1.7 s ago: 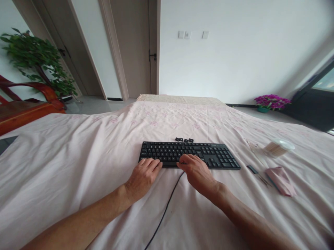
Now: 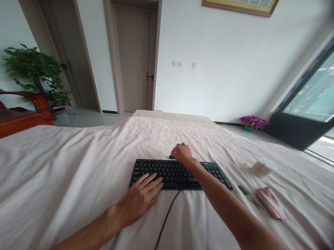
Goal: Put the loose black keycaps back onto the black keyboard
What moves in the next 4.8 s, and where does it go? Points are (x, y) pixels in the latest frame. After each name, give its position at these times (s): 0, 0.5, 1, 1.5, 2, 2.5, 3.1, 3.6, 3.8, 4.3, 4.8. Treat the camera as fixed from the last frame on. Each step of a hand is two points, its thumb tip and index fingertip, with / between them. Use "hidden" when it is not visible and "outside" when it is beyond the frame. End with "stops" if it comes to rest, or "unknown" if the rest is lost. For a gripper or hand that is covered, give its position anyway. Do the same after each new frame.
black keycap: (171, 156) (166, 154) (157, 161) (165, 169) (179, 178) (179, 183) (179, 185) (179, 186) (179, 185) hidden hidden
left hand: (154, 197)/(165, 185) (145, 173)/(149, 167) (156, 163)/(153, 162) (162, 169)/(162, 171) (156, 167)/(156, 167) (147, 166)/(149, 165) (147, 167)/(150, 166) (147, 168)/(150, 167) stops
right hand: (173, 154)/(173, 154) (166, 154)/(164, 154) (158, 159)/(154, 157) (167, 171)/(162, 167) (182, 178)/(178, 176) (182, 184)/(179, 185) (182, 184)/(181, 190) (185, 185)/(183, 191) (189, 193)/(181, 190) (187, 191)/(181, 192) (177, 156)/(175, 156)

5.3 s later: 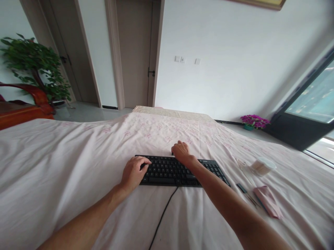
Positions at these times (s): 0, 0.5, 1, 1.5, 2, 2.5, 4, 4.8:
black keycap: (173, 153) (172, 152) (184, 179) (184, 182) (183, 183) (184, 184) (183, 184) hidden
right hand: (176, 152)/(174, 154) (173, 152)/(172, 153) (186, 179)/(183, 178) (186, 182)/(182, 182) (185, 181)/(183, 186) (186, 180)/(185, 188) (193, 190)/(182, 188) (181, 153)/(180, 154)

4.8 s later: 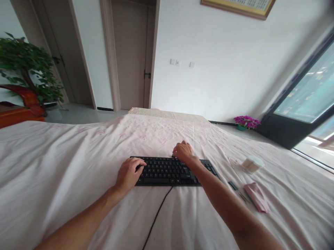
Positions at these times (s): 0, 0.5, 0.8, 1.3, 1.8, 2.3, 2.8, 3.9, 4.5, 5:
black keycap: (174, 156) (169, 155) (168, 155) (171, 155) (168, 156) (183, 168) (184, 180) (184, 182) stops
right hand: (175, 153)/(174, 154) (169, 154)/(168, 153) (170, 155)/(167, 154) (173, 154)/(171, 154) (170, 156)/(168, 154) (186, 168)/(183, 167) (186, 180)/(182, 181) (186, 179)/(186, 188) (189, 182)/(189, 189) (192, 190)/(182, 184)

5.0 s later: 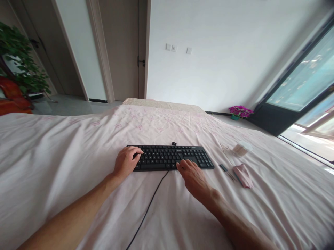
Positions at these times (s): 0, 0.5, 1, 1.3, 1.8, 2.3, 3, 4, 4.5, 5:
black keycap: (174, 144) (174, 144) (174, 142) (173, 142) (180, 153) (184, 163) stops
right hand: (187, 173)/(177, 168) (181, 143)/(177, 142) (176, 142)/(175, 141) (176, 145)/(174, 142) (184, 154)/(179, 152) (187, 164)/(183, 166) (186, 164)/(182, 164) (186, 164)/(184, 167) stops

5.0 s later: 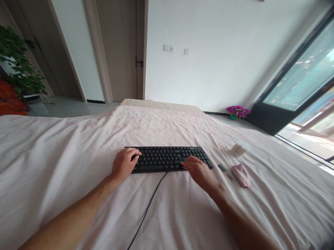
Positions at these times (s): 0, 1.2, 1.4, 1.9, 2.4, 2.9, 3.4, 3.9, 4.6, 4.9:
black keyboard: (168, 159) (168, 159) (168, 159) (168, 159) (168, 161) (169, 157) (172, 150) stops
left hand: (137, 156)/(141, 155) (137, 155)/(141, 154) (149, 162)/(151, 152) (155, 170)/(157, 155) (147, 161)/(146, 148) (132, 148)/(129, 141) (136, 143)/(134, 137) (138, 147)/(134, 140) stops
right hand: (184, 164)/(184, 170) (197, 165)/(185, 164) (207, 156)/(201, 150) (193, 162)/(194, 152) (201, 157)/(204, 149) (200, 154)/(204, 146) (203, 152)/(206, 145) (200, 154)/(203, 146) (198, 154)/(200, 146) (198, 154)/(200, 146)

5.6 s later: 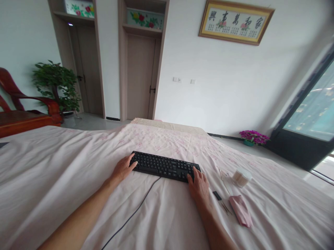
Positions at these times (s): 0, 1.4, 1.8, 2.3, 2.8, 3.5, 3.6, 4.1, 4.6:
black keyboard: (164, 167) (161, 165) (160, 164) (160, 165) (162, 163) (175, 154) stops
left hand: (135, 162)/(134, 154) (135, 169)/(134, 152) (136, 169)/(133, 152) (136, 169)/(134, 152) (137, 167)/(135, 152) (154, 157)/(151, 145) (156, 156)/(151, 144) (137, 157)/(138, 152) (132, 159)/(133, 153)
right hand: (190, 175)/(194, 167) (190, 172)/(195, 165) (190, 172)/(196, 165) (190, 172)/(194, 165) (192, 167)/(196, 161) (201, 154)/(204, 153) (200, 154)/(203, 153) (181, 161)/(183, 153) (175, 168)/(176, 161)

